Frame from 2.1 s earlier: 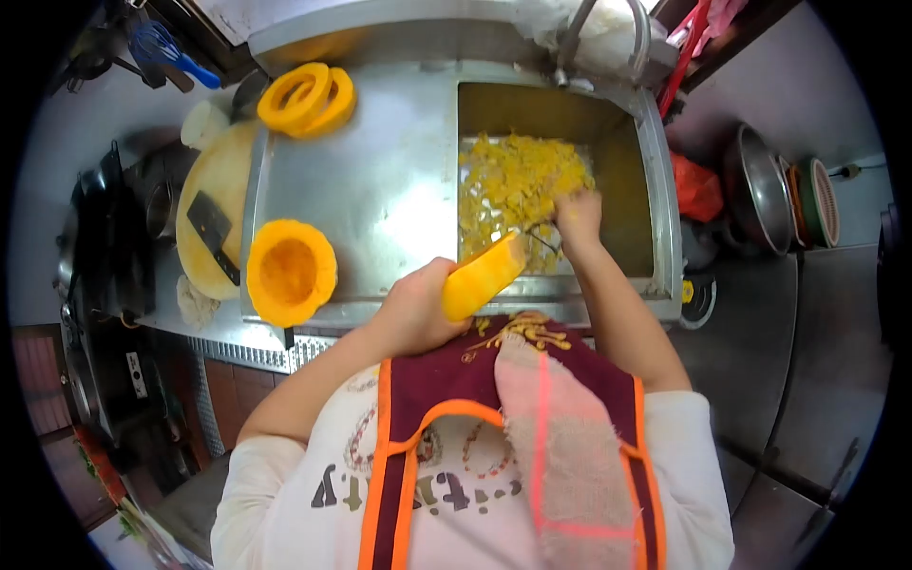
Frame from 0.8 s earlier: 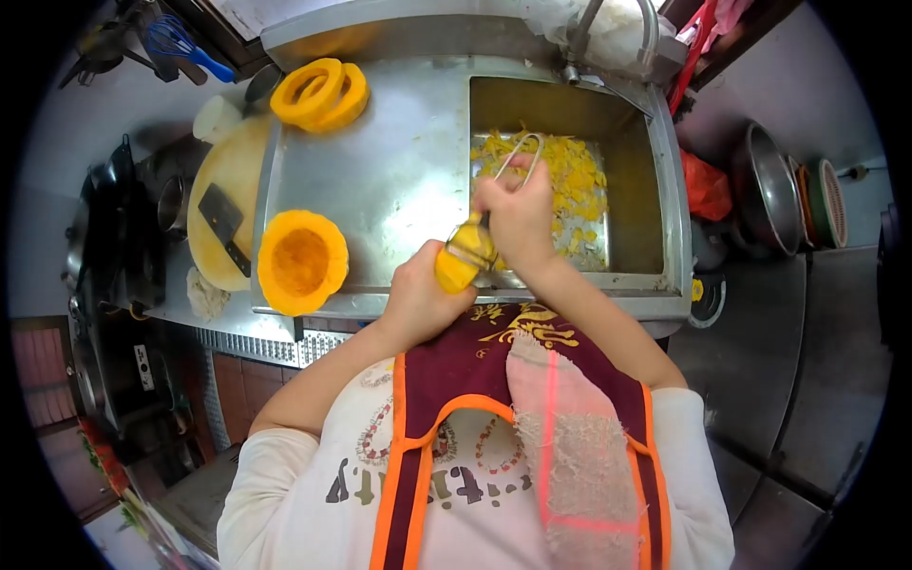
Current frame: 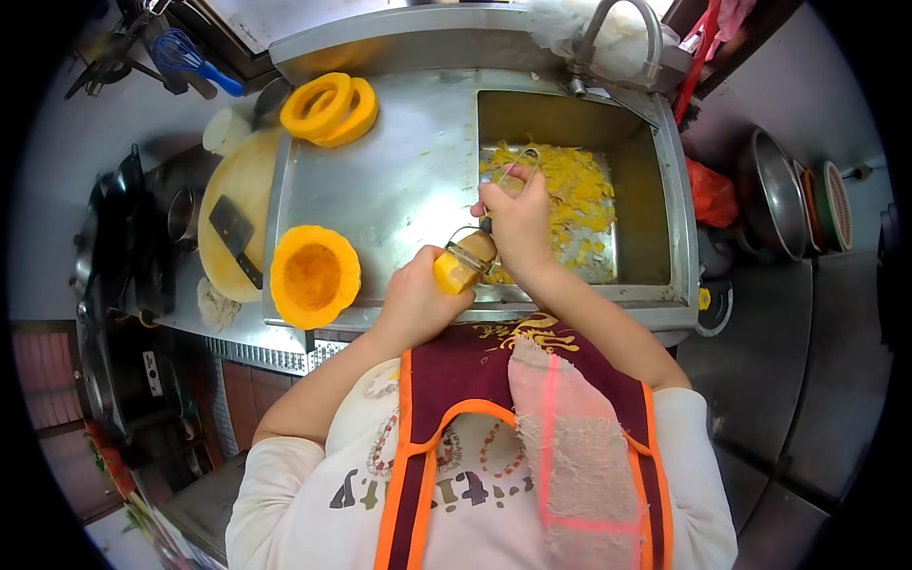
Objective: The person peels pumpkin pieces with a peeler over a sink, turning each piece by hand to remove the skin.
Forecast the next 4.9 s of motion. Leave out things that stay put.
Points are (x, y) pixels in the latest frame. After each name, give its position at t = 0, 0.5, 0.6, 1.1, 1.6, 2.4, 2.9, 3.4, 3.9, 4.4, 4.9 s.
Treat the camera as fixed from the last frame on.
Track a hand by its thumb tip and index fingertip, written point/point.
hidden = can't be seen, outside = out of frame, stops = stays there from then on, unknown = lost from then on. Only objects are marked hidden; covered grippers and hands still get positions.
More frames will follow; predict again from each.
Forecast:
pumpkin ring slice: (463, 264) (470, 268) (459, 262) (472, 266) (469, 254) (475, 260) (479, 254) (474, 265) (461, 261) (500, 246) (645, 204)
metal Y-shaped peeler: (484, 225) (578, 219) (574, 221) (564, 224) (547, 216) (482, 234) (519, 218) (503, 226) (534, 230) (561, 225) (672, 274)
left hand: (469, 292)/(445, 261) (468, 300)/(451, 280) (463, 290)/(445, 269) (475, 300)/(453, 275) (475, 293)/(453, 267) (491, 288)/(470, 259) (484, 291)/(463, 265) (480, 302)/(464, 272) (447, 304)/(443, 268) (421, 201)/(416, 184) (550, 230)/(535, 186)
right hand: (486, 190)/(505, 176) (575, 192)/(581, 187) (575, 192)/(575, 192) (557, 200)/(567, 193) (552, 188)/(559, 181) (480, 193)/(505, 178) (514, 186)/(522, 178) (512, 188)/(517, 180) (512, 240)/(500, 205) (531, 242)/(524, 227) (688, 218)/(680, 205)

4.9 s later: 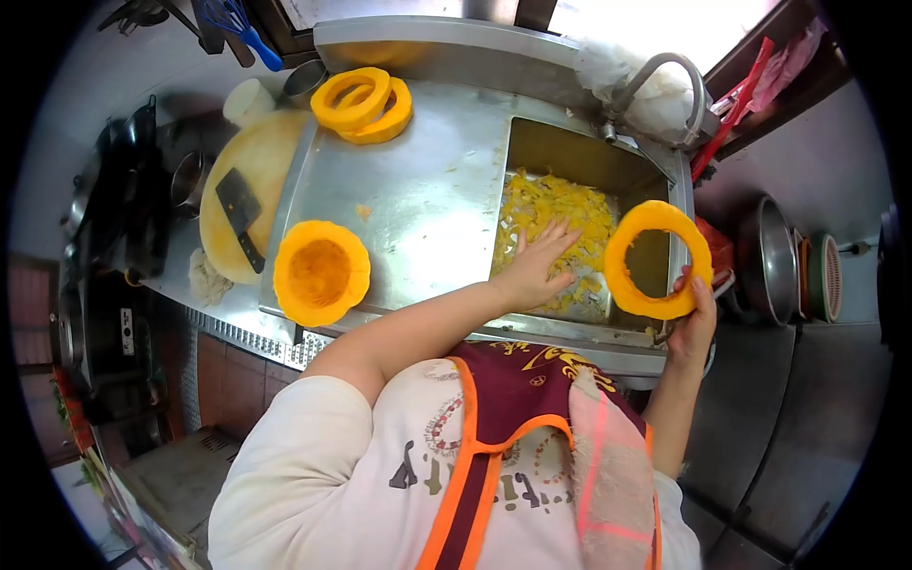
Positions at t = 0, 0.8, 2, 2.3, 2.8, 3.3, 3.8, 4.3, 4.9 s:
pumpkin ring slice: (657, 259) (647, 276) (649, 291) (640, 287) (578, 288) (492, 267) (478, 277) (474, 290) (489, 281)
metal Y-shaped peeler: (670, 328) (661, 335) (668, 346) (663, 336) (642, 296) (587, 239) (508, 244) (495, 260) (536, 248)
left hand: (563, 269)/(556, 223) (441, 275)/(438, 274) (483, 248)/(484, 243) (560, 247)/(553, 207) (541, 296)/(568, 246) (487, 304)/(477, 279) (484, 314)/(480, 284) (482, 308)/(470, 290) (488, 317)/(473, 296)
right hand: (694, 279)/(688, 265) (683, 292)/(678, 278) (683, 301)/(680, 292) (672, 296)/(670, 288) (605, 315)/(611, 281) (607, 197)/(600, 195) (514, 200)/(534, 184) (502, 218)/(520, 202) (541, 219)/(545, 220)

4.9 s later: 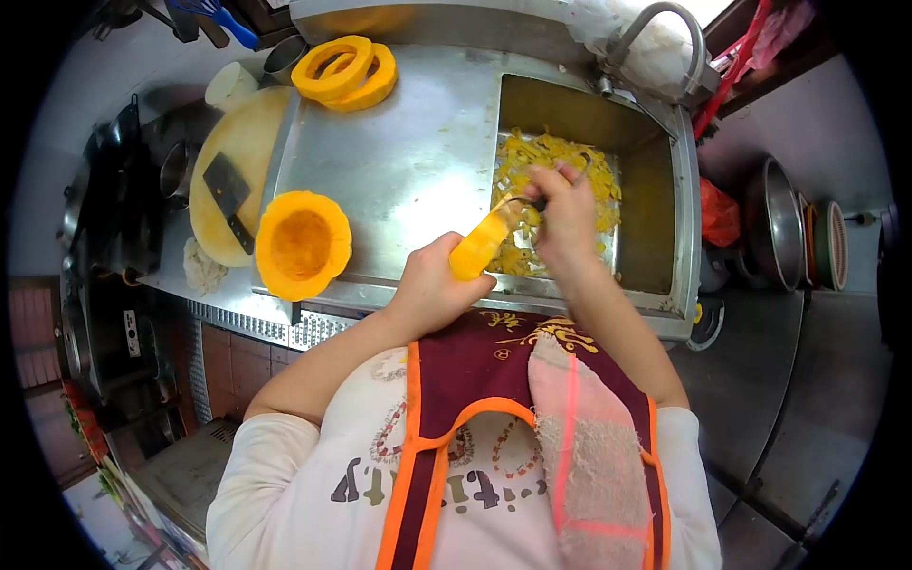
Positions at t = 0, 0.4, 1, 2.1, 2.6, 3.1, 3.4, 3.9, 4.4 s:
pumpkin ring slice: (484, 241) (479, 242) (483, 248) (469, 258) (479, 257) (490, 254) (486, 259) (478, 259) (478, 262)
metal Y-shaped peeler: (534, 204) (558, 196) (541, 200) (563, 232) (493, 240) (599, 158) (564, 200) (571, 220) (566, 229)
left hand: (486, 279)/(469, 258) (485, 286)/(466, 263) (486, 290)/(472, 260) (468, 295)/(462, 270) (493, 303)/(491, 278) (483, 315)/(487, 286) (473, 322)/(486, 290) (477, 298)/(469, 276) (474, 310)/(470, 284)
right hand: (537, 171)/(542, 174) (567, 168)/(576, 167) (544, 167)/(553, 165) (565, 195)/(567, 192) (504, 180)/(531, 153) (559, 158)/(583, 147) (565, 162)/(568, 159) (574, 179)/(579, 178) (566, 200)/(568, 200)

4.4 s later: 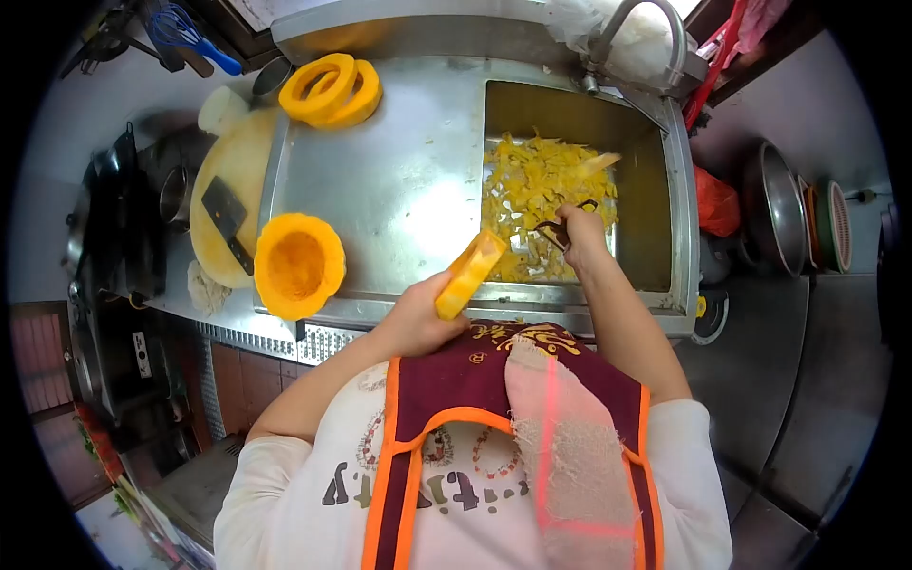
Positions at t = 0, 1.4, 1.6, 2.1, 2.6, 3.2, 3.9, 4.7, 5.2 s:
pumpkin ring slice: (470, 272) (478, 268) (485, 264) (481, 266) (475, 264) (334, 160) (322, 160) stops
metal Y-shaped peeler: (559, 232) (544, 246) (537, 216) (561, 233) (556, 238) (610, 235) hidden hidden hidden
bowl-shaped pumpkin end piece: (299, 265) (299, 265) (299, 265) (299, 265) (299, 265) (299, 265) (286, 266) (325, 209) (371, 236)
left hand: (465, 321)/(460, 296) (462, 315)/(460, 287) (466, 317)/(464, 290) (460, 317)/(462, 293) (459, 317)/(457, 293) (307, 141)/(312, 132) (281, 263)/(272, 244) (321, 225)/(311, 213) (358, 239)/(344, 223)
right hand: (556, 204)/(558, 203) (553, 204)/(556, 205) (537, 190)/(539, 189) (561, 206)/(564, 214) (558, 218)/(559, 223) (628, 193)/(626, 199) (769, 281)/(765, 269) (741, 270)/(735, 259) (740, 272)/(733, 262)

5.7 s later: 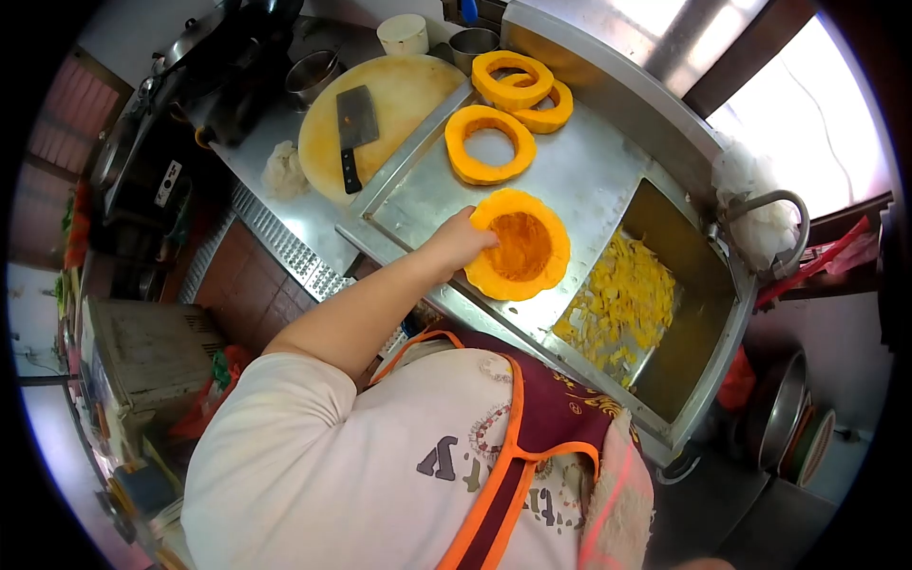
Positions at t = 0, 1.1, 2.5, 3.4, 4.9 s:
metal Y-shaped peeler: hidden hidden (620, 263) (596, 271) (604, 280)
bowl-shaped pumpkin end piece: (516, 245) (543, 285) (599, 262) (603, 272) (604, 280)
left hand: (495, 240)/(493, 221) (520, 306)/(551, 313) (580, 296)/(603, 228) (586, 305)/(601, 236) (583, 313)/(596, 242)
right hand: (745, 435)/(742, 426) (790, 485)/(790, 470) (635, 255)/(632, 257) (619, 261)/(615, 261) (623, 266)/(617, 262)

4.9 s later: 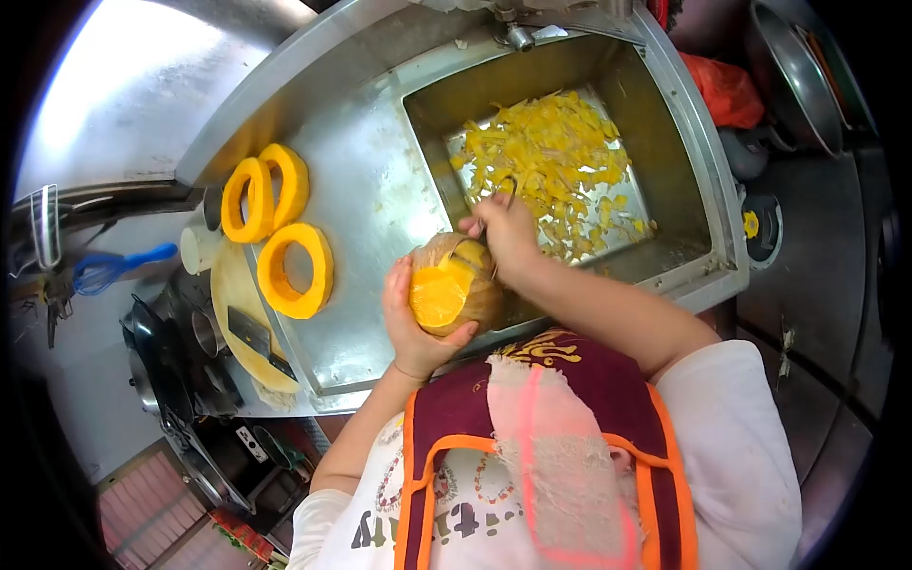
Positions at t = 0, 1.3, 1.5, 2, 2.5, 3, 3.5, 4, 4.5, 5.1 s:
metal Y-shaped peeler: (480, 239) (480, 215) (473, 224) (523, 243) (506, 221) (474, 235) (498, 239) (494, 232) (477, 229) (509, 244)
bowl-shaped pumpkin end piece: (453, 285) (459, 276) (453, 277) (458, 282) (456, 280) (455, 278) (459, 279) (454, 278) (451, 268) (460, 265)
left hand: (476, 324)/(407, 264) (483, 305)/(413, 257) (472, 304)/(412, 249) (473, 318)/(422, 252) (471, 313)/(417, 256) (471, 309)/(414, 258) (471, 298)/(409, 260) (461, 293)/(403, 264) (466, 286)/(397, 263) (465, 294)/(409, 241)
right hand: (478, 207)/(475, 202) (476, 183)/(474, 186) (476, 197)/(477, 199) (518, 200)/(520, 198) (505, 197)/(502, 197) (475, 199)/(476, 198) (503, 211)/(503, 216) (499, 205)/(494, 209) (481, 197)/(478, 201) (508, 204)/(512, 207)

